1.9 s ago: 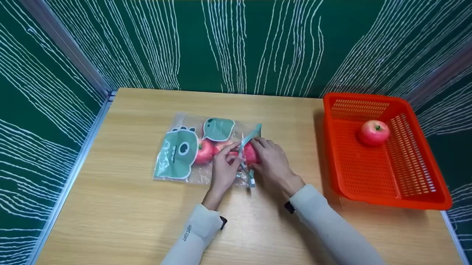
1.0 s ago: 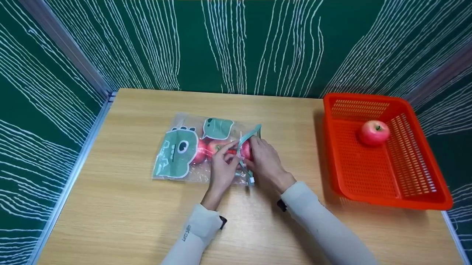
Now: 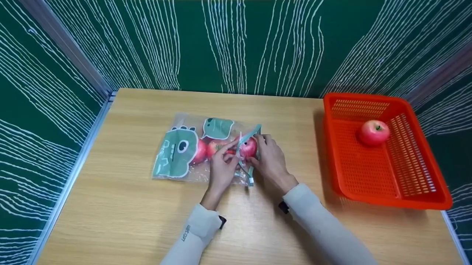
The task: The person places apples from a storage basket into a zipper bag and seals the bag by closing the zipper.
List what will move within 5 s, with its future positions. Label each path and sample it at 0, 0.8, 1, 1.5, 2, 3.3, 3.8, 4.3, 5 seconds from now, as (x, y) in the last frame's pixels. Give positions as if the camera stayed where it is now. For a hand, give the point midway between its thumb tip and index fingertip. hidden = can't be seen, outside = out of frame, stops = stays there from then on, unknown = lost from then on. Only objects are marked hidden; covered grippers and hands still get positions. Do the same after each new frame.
right hand: (262, 145) (294, 142) (299, 141) (313, 141) (328, 142) (376, 131) (383, 130) (382, 132) (379, 133)

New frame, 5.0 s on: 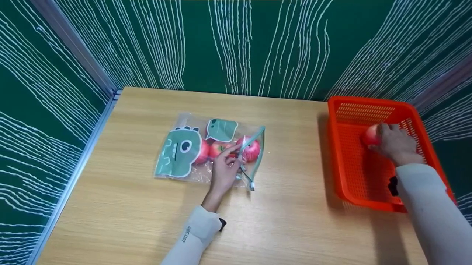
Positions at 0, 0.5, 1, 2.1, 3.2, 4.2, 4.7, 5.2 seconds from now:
red apple with yellow patch: (375, 136) (374, 138) (373, 143) (361, 129) (312, 131) (277, 150) (268, 155) (260, 154)
right hand: (384, 138) (388, 140) (384, 146) (371, 130) (321, 133) (285, 148) (277, 154) (270, 151)

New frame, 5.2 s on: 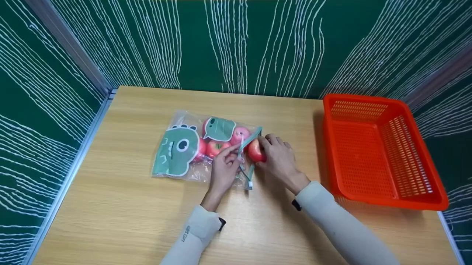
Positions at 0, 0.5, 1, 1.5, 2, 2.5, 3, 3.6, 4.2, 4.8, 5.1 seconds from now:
red apple with yellow patch: (257, 151) (251, 152) (248, 155) stops
right hand: (267, 148) (260, 148) (254, 150) (251, 150) (248, 152) (253, 149) (273, 136) (270, 126) stops

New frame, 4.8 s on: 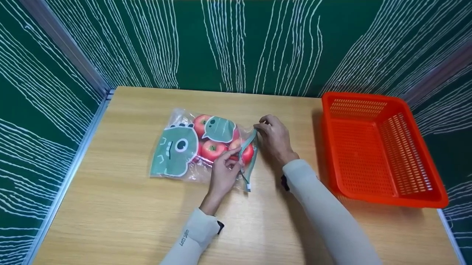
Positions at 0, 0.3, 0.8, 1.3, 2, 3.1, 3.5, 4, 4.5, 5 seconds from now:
clear zipper bag with green dinosaur print: (204, 146) (204, 147) (205, 148) (205, 148) (205, 148) (206, 149) (206, 148) (207, 148) (209, 146) (214, 144)
left hand: (251, 153) (252, 156) (252, 171) (248, 185) (243, 179) (241, 180) (241, 180) (242, 179) (241, 174) (238, 167)
right hand: (266, 126) (267, 126) (268, 125) (268, 126) (268, 126) (270, 125) (272, 125) (273, 125) (275, 121) (279, 118)

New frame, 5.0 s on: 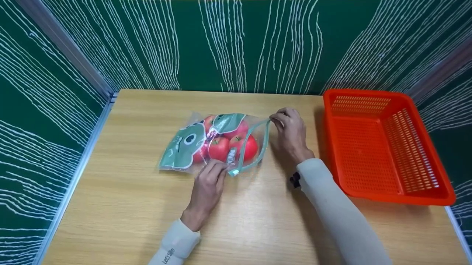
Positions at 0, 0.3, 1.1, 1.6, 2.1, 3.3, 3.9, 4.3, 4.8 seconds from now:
clear zipper bag with green dinosaur print: (215, 144) (218, 141) (223, 132) (231, 130) (238, 129) (249, 127) (255, 125) (259, 124) (261, 124)
pinkish red apple: (237, 130) (239, 128) (240, 126) (247, 123) (254, 124) (267, 133) (273, 136) (277, 138) (278, 140)
red apple with yellow patch: (244, 148) (241, 144) (226, 138) (231, 135) (233, 135) (241, 137) (246, 134) (250, 134) (251, 133)
left hand: (239, 166) (234, 160) (220, 145) (215, 137) (214, 130) (213, 115) (216, 110) (218, 107) (221, 106)
right hand: (281, 117) (284, 114) (292, 107) (300, 103) (309, 99) (328, 91) (337, 87) (344, 87) (346, 89)

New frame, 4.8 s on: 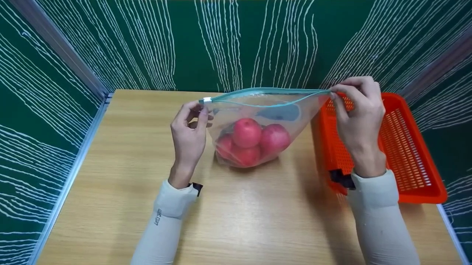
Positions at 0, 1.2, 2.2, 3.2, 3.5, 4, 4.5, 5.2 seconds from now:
clear zipper bag with green dinosaur print: (257, 124) (257, 127) (255, 129) (255, 133) stops
pinkish red apple: (274, 139) (272, 144) (271, 146) hidden hidden hidden hidden (267, 149)
right hand: (341, 88) (334, 93) (309, 95) (228, 105) (224, 105) (227, 104) (236, 103) (254, 100)

